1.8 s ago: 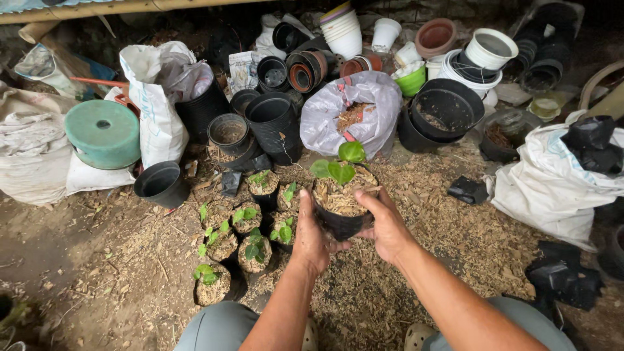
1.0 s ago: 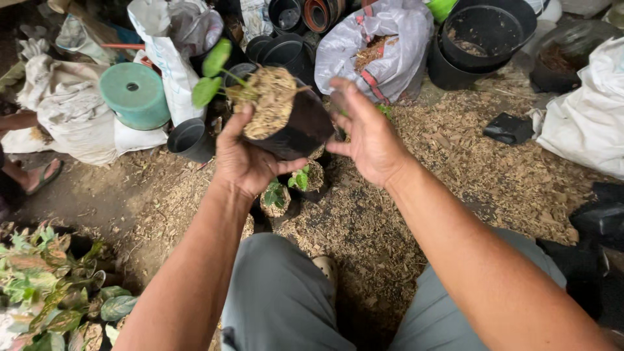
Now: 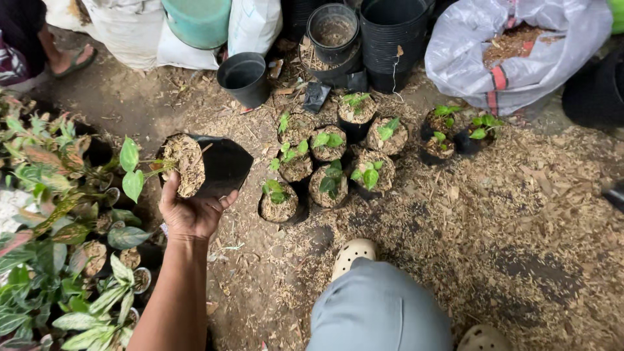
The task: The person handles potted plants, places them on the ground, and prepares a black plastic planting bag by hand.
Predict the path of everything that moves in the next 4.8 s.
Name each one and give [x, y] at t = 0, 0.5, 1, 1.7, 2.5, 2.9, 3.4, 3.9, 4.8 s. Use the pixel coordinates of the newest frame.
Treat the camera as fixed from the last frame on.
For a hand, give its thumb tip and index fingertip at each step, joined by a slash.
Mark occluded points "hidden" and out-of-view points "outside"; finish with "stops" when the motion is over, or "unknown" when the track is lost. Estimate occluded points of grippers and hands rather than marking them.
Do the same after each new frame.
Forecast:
green seedling in a black polybag: [198, 166] [226, 118] [305, 65] [322, 86] [332, 105] stops
left hand: [172, 171]/[200, 155] [207, 121]/[231, 114] [290, 66]/[305, 70] [310, 83]/[311, 76] [314, 104]/[321, 101] [250, 141]/[255, 145] [357, 252]/[357, 244] [433, 234]/[417, 203] [460, 256]/[461, 243]

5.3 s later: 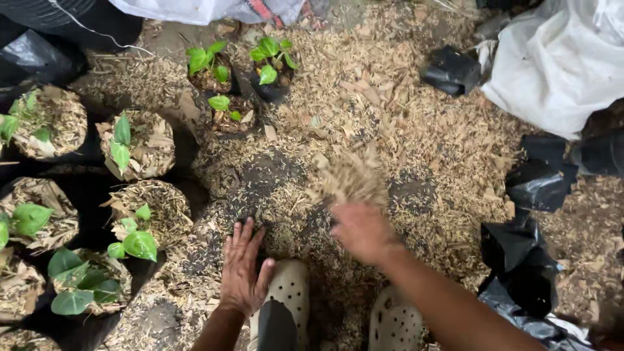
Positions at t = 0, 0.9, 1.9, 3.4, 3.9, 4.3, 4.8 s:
empty black plastic planting bag: hidden hidden hidden [555, 191] outside [615, 237] [581, 209]
left hand: [273, 258]/[260, 226] [272, 246]/[265, 222] [213, 210]/[219, 168] unknown
right hand: [338, 233]/[341, 219] [395, 202]/[372, 182] outside/[442, 344] [557, 202]/[565, 202] outside outside outside

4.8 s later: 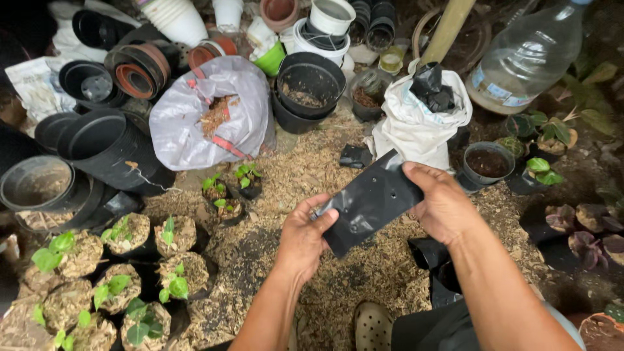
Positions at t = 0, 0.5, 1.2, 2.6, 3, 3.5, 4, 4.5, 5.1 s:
empty black plastic planting bag: [371, 203] [384, 180] [325, 205] [337, 195] [339, 209] [338, 210] [335, 207] [338, 207] [354, 230]
left hand: [334, 211]/[331, 196] [308, 206]/[305, 201] [320, 201]/[325, 208] [334, 213]/[338, 213] [334, 210]/[336, 215] [337, 217]/[340, 219] [322, 208]/[323, 213] [328, 220]/[325, 227] [342, 241]/[343, 243]
right hand: [405, 166]/[397, 171] [394, 177]/[392, 177] [340, 235]/[339, 220] [347, 206]/[342, 211] [341, 212]/[346, 217] [344, 212]/[345, 212] [343, 218]/[346, 217] [353, 211]/[352, 213] [350, 205]/[349, 199]

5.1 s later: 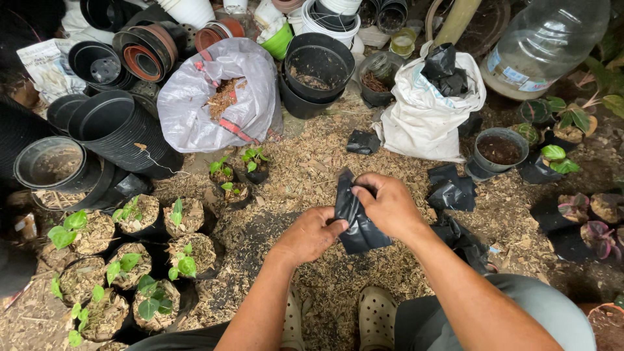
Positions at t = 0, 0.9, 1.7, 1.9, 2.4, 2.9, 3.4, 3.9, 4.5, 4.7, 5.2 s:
empty black plastic planting bag: [357, 214] [347, 174] [351, 171] [342, 171] [333, 181] [334, 185] [339, 202] [347, 179] [339, 176] [336, 175] [333, 186]
left hand: [345, 225]/[345, 227] [318, 192]/[324, 193] [336, 206]/[335, 207] [338, 201]/[335, 205] [332, 201]/[338, 205] [321, 196]/[322, 203] [329, 197]/[329, 206] [342, 211]/[343, 213] [326, 201]/[322, 191] [321, 182]/[319, 176] [305, 172]/[312, 167]
right hand: [354, 188]/[353, 183] [357, 203]/[350, 203] [340, 195]/[336, 198] [343, 193]/[340, 195] [340, 203]/[341, 207] [348, 192]/[351, 191] [340, 196]/[343, 198] [354, 177]/[351, 181] [348, 198]/[350, 194] [352, 195]/[358, 192] [364, 187]/[362, 179]

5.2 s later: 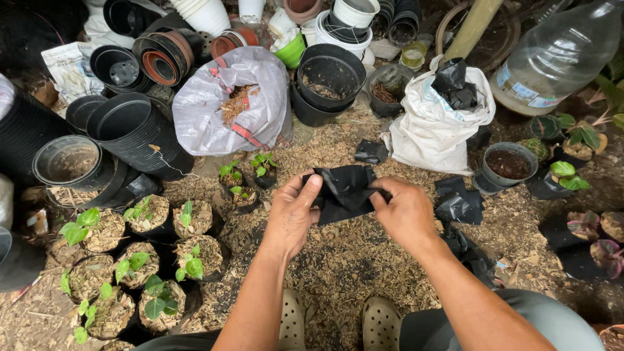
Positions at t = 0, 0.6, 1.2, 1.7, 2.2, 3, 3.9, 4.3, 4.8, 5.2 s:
empty black plastic planting bag: [344, 193] [345, 180] [344, 184] [336, 192] [354, 199] [351, 197] [334, 197] [333, 192] [341, 190] [334, 194]
left hand: [318, 178]/[324, 173] [305, 170]/[321, 169] [321, 184]/[323, 185] [332, 200]/[330, 201] [345, 211]/[343, 212] [337, 215]/[333, 208] [311, 206]/[308, 193] [321, 206]/[311, 199] [331, 212]/[324, 197] [315, 211]/[308, 199]
right hand: [374, 195]/[372, 187] [369, 192]/[375, 190] [373, 195]/[374, 191] [351, 199]/[355, 185] [358, 208]/[353, 206] [361, 204]/[357, 192] [360, 200]/[368, 197] [358, 201]/[364, 199] [360, 213]/[360, 197] [360, 214]/[371, 190]

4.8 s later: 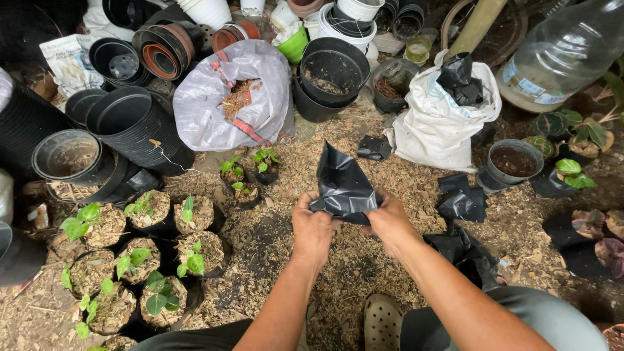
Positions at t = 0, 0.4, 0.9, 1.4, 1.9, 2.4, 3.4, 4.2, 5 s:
empty black plastic planting bag: [344, 187] [338, 191] [344, 203] [349, 200] [339, 206] [344, 200] [340, 198] [359, 195] [336, 190]
left hand: [334, 209]/[327, 194] [318, 208]/[311, 196] [327, 219]/[322, 210] [335, 210]/[315, 191] [330, 204]/[323, 205] [331, 204]/[322, 199] [316, 200]/[310, 188] [350, 210]/[350, 196] [308, 202]/[309, 171]
right hand: [363, 210]/[364, 194] [364, 211]/[375, 187] [358, 205]/[360, 195] [373, 191]/[376, 182] [357, 201]/[364, 197] [363, 199]/[367, 182] [351, 200]/[385, 164] [376, 191]/[380, 177] [359, 208]/[365, 184]

